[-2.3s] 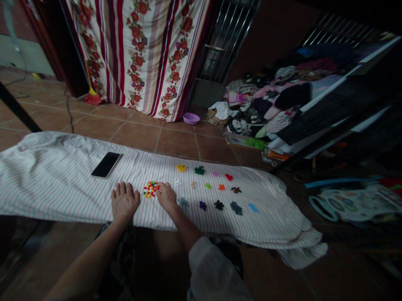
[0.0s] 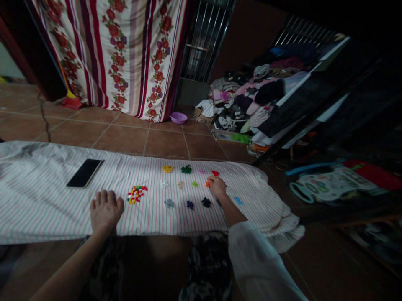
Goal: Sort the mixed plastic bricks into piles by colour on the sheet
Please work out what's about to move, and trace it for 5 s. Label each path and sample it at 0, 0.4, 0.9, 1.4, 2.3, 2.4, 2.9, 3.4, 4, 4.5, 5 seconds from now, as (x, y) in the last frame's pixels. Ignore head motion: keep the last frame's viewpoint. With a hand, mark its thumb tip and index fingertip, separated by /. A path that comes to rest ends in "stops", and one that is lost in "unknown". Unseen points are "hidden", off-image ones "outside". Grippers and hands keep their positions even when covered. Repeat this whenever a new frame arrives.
small orange brick: (197, 183) (208, 180) (209, 180) hidden hidden hidden hidden hidden hidden hidden hidden
small orange brick: hidden hidden hidden hidden hidden hidden (140, 189) (140, 190) (148, 189) (187, 183) (210, 182)

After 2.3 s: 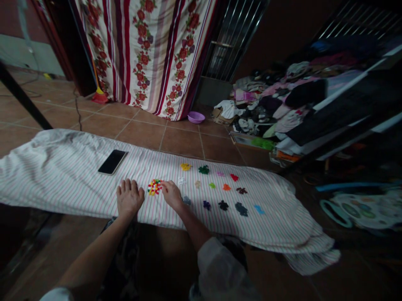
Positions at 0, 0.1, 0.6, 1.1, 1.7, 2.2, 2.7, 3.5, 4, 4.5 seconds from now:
small orange brick: hidden hidden (159, 183) (159, 184) (167, 184) (205, 184) (229, 186) (226, 186) hidden hidden
right hand: (164, 188)/(159, 185) (163, 187)/(158, 185) (160, 185)/(159, 184) (161, 184)/(161, 185) (170, 187)/(166, 184) (205, 185)/(203, 184) (232, 188)/(229, 184) (229, 189)/(224, 187) (206, 184)/(201, 181) (164, 189)/(159, 188)

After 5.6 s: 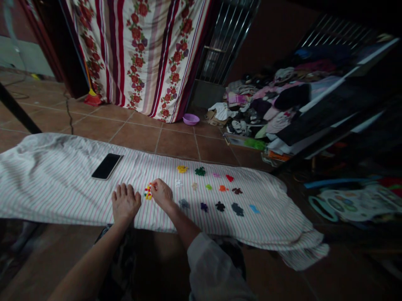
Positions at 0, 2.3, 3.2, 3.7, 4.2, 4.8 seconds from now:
small orange brick: (151, 186) (226, 192) (224, 191) hidden hidden hidden
right hand: (153, 186)/(152, 185) (229, 194)/(227, 188) (227, 194)/(224, 190) (227, 187)/(225, 182) (169, 196)/(164, 194) (151, 201)/(149, 195)

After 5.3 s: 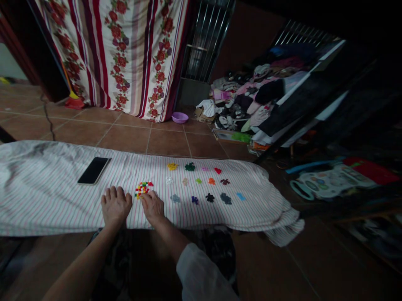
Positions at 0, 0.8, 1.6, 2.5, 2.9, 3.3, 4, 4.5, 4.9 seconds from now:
small yellow brick: (142, 196) (159, 184) (178, 166) (177, 166) hidden hidden hidden hidden hidden
left hand: (127, 194)/(120, 189) (127, 194)/(121, 190) (128, 194)/(121, 188) (128, 194)/(122, 189) (128, 194)/(122, 191) (128, 196)/(126, 192) (175, 207)/(171, 193) (183, 203)/(180, 198) (180, 202)/(180, 199)
right hand: (141, 199)/(140, 198) (160, 187)/(156, 185) (181, 167)/(177, 165) (180, 168)/(177, 166) unknown

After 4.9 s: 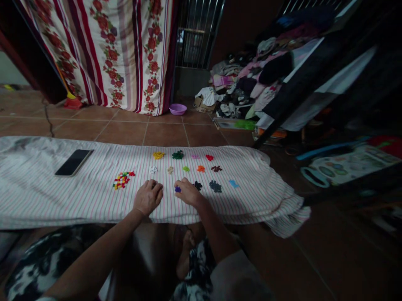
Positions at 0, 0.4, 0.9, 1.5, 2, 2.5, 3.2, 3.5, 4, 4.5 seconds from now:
left hand: (161, 190)/(162, 187) (161, 190)/(161, 188) (161, 190)/(162, 188) (160, 190)/(162, 188) (160, 190)/(160, 185) (149, 189)/(152, 180) (148, 199)/(153, 197) (153, 203)/(157, 198) stops
right hand: (176, 194)/(174, 189) (176, 194)/(173, 190) (176, 194)/(173, 190) (177, 191)/(174, 190) (176, 183)/(172, 185) (160, 186)/(156, 187) (160, 179)/(155, 180) (155, 184)/(149, 185) (158, 182)/(152, 183) (204, 171)/(199, 169)

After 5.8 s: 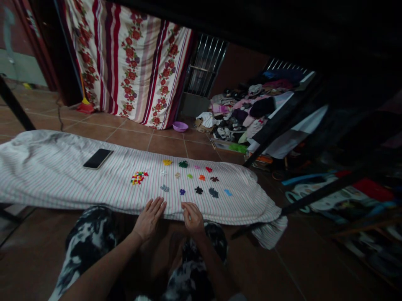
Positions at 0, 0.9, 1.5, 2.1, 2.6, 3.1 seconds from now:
small red brick: hidden hidden (143, 176) (153, 174) (194, 175) (214, 177)
left hand: (155, 218)/(166, 204) (142, 206)/(146, 195) (139, 204)/(142, 195) (139, 202)/(142, 194) (131, 192)/(131, 186) (127, 181)/(126, 181)
right hand: (187, 209)/(178, 204) (150, 187)/(145, 184) (146, 179)/(142, 177) (154, 176)/(151, 175) (195, 177)/(192, 176) (214, 178)/(212, 176)

